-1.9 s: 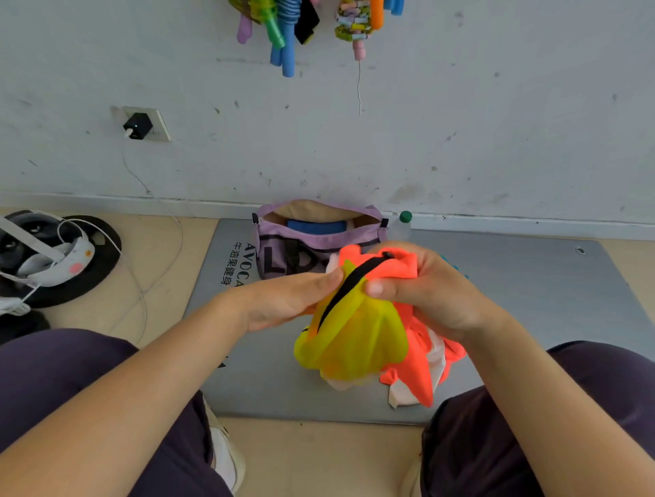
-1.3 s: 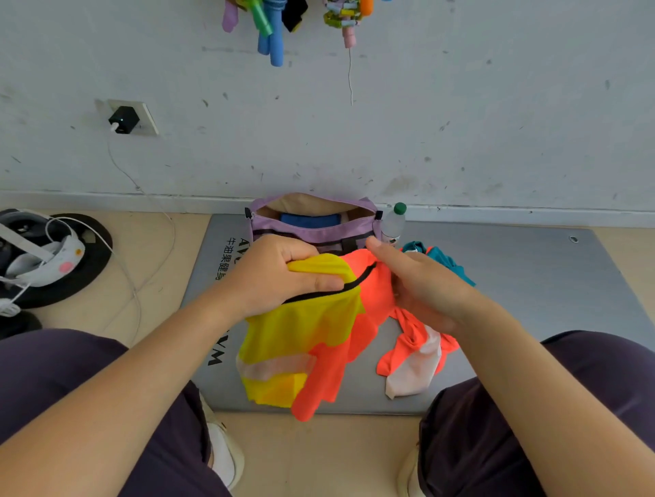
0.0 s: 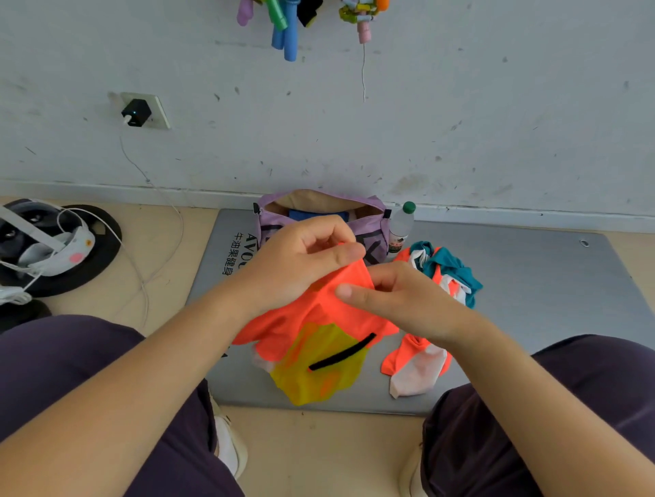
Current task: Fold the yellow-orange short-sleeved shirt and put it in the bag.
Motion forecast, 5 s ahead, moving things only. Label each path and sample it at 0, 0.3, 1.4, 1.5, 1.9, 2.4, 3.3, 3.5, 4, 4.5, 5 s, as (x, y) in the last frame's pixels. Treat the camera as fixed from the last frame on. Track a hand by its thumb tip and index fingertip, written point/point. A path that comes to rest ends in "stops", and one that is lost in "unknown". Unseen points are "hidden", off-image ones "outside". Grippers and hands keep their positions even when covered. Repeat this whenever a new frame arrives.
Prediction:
yellow-orange short-sleeved shirt: (319, 333) (333, 334) (349, 312) (352, 310) (339, 311) (330, 328) (343, 315) (334, 289) (323, 278) (318, 262) (343, 287)
left hand: (363, 248)/(356, 259) (358, 246)/(354, 242) (350, 260)/(346, 255) (349, 257)/(351, 255) (346, 243)/(344, 255) (366, 289)/(329, 299) (379, 274)/(374, 267) (333, 220)/(345, 229) (304, 194)/(319, 205) (303, 180)/(323, 190) (343, 236)/(345, 226)
right hand: (338, 289)/(335, 302) (354, 263)/(344, 277) (396, 229)/(375, 243) (399, 227)/(379, 239) (393, 230)/(383, 239) (366, 281)/(363, 223) (389, 239)/(356, 246) (371, 262)/(358, 257) (385, 258)/(389, 263) (368, 276)/(375, 279) (370, 255)/(357, 239)

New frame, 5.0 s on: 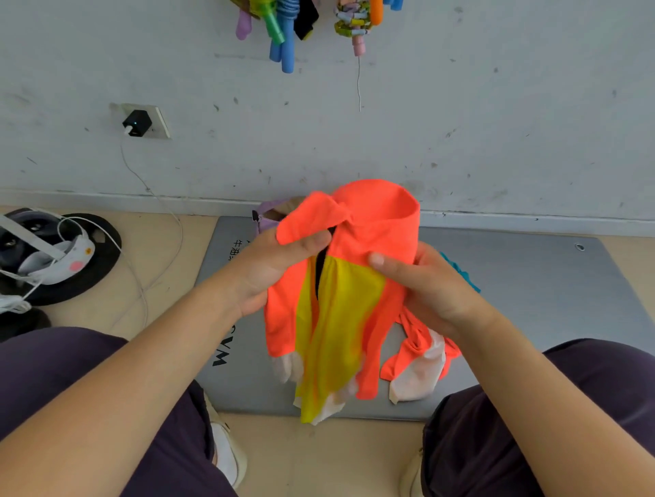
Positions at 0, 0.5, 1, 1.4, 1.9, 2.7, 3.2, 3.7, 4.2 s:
yellow-orange short-sleeved shirt: (340, 292) (342, 293) (333, 300) (342, 349) (318, 331) (311, 333) (310, 346) stops
left hand: (338, 242)/(341, 233) (283, 205)/(287, 206) (258, 203)/(270, 222) (378, 306)/(378, 274) (309, 277)/(264, 280) (317, 281)/(305, 267) (344, 307)/(333, 303) (339, 291)/(334, 286) (335, 280)/(333, 280)
right hand: (366, 260)/(353, 245) (419, 232)/(409, 244) (418, 255)/(428, 261) (358, 276)/(351, 277) (399, 316)/(431, 306) (395, 335)/(412, 321) (349, 322)/(350, 308) (339, 315)/(351, 303) (349, 312)/(346, 307)

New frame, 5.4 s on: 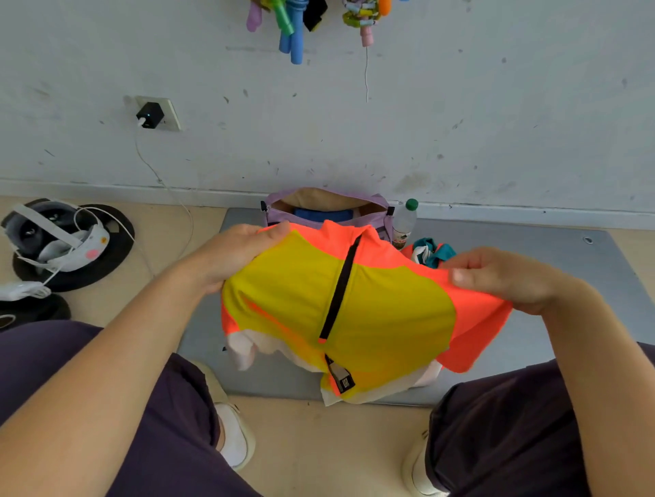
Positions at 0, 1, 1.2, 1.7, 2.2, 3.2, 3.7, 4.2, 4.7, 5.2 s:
yellow-orange short-sleeved shirt: (353, 302) (353, 262) (362, 234) (373, 288) (342, 364) (338, 361) (337, 359) (332, 342) (332, 326) (332, 323)
left hand: (293, 233)/(296, 251) (288, 182)/(257, 186) (273, 126)/(268, 132) (264, 179)/(269, 186) (295, 304)/(282, 308) (274, 342)/(265, 353) (273, 332)/(269, 338) (238, 326)/(242, 316) (259, 290)/(263, 280) (264, 277)/(260, 277)
right hand: (434, 280)/(433, 294) (481, 155)/(481, 172) (508, 120)/(486, 132) (493, 205)/(460, 210) (386, 301)/(399, 302) (404, 333)/(416, 339) (398, 327)/(407, 334) (413, 302)/(412, 309) (406, 289)/(404, 283) (399, 274)/(403, 272)

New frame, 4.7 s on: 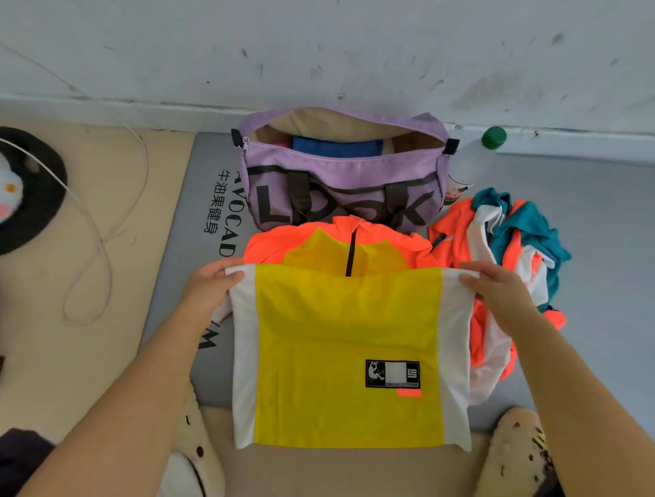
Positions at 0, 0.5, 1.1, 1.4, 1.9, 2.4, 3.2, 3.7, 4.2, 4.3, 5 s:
yellow-orange short-sleeved shirt: (348, 333) (348, 324) (346, 325) (349, 319) (348, 341) (356, 297) (349, 346) (343, 340) (343, 339) (343, 339) (334, 327)
left hand: (240, 274)/(245, 262) (249, 251)/(244, 249) (306, 286)/(294, 277) (291, 252)/(277, 261) (276, 324)/(250, 325) (234, 226)/(219, 244) (302, 336)/(299, 311) (281, 289)/(273, 283) (304, 283)/(289, 258) (303, 282)/(285, 256) (354, 332)/(354, 293)
right hand: (462, 278)/(459, 268) (452, 251)/(458, 249) (396, 279)/(406, 271) (415, 249)/(417, 249) (451, 347)/(453, 345) (510, 249)/(518, 267) (408, 343)/(406, 332) (413, 293)/(423, 289) (393, 282)/(409, 261) (388, 283)/(404, 256) (418, 268)/(428, 265)

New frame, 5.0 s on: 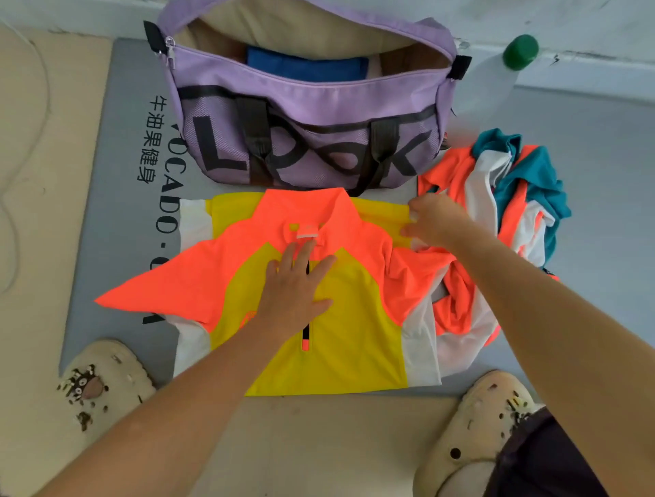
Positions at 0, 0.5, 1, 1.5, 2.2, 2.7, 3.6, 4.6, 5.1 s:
left hand: (328, 301)/(329, 256) (352, 317)/(341, 267) (369, 318)/(363, 280) (391, 320)/(387, 281) (382, 327)/(378, 286) (381, 329)/(379, 287) (391, 271)/(386, 273) (345, 284)/(346, 290) (348, 314)/(338, 321)
right hand: (404, 226)/(416, 222) (415, 264)/(422, 244) (454, 281)/(468, 261) (472, 270)/(481, 270) (500, 239)/(496, 234) (474, 242)/(496, 255) (472, 279)/(484, 286) (419, 261)/(421, 237) (427, 351)/(435, 345)

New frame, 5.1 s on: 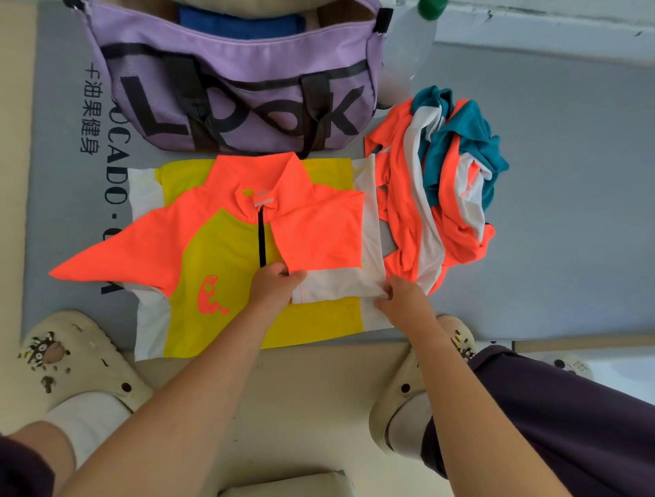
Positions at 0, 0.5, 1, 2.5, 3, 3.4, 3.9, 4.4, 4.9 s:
left hand: (303, 272)/(295, 280) (299, 278)/(296, 283) (174, 241)/(169, 248) (172, 260)/(164, 272) (180, 243)/(176, 246) (181, 259)/(172, 269) (223, 275)/(208, 245) (204, 277)/(184, 254) (172, 308)/(155, 321)
right hand: (378, 302)/(386, 295) (376, 291)/(390, 299) (254, 259)/(282, 256) (233, 266)/(264, 258) (251, 251)/(258, 258) (253, 269)/(259, 277) (280, 234)/(273, 215) (256, 271)/(269, 272) (233, 304)/(243, 313)

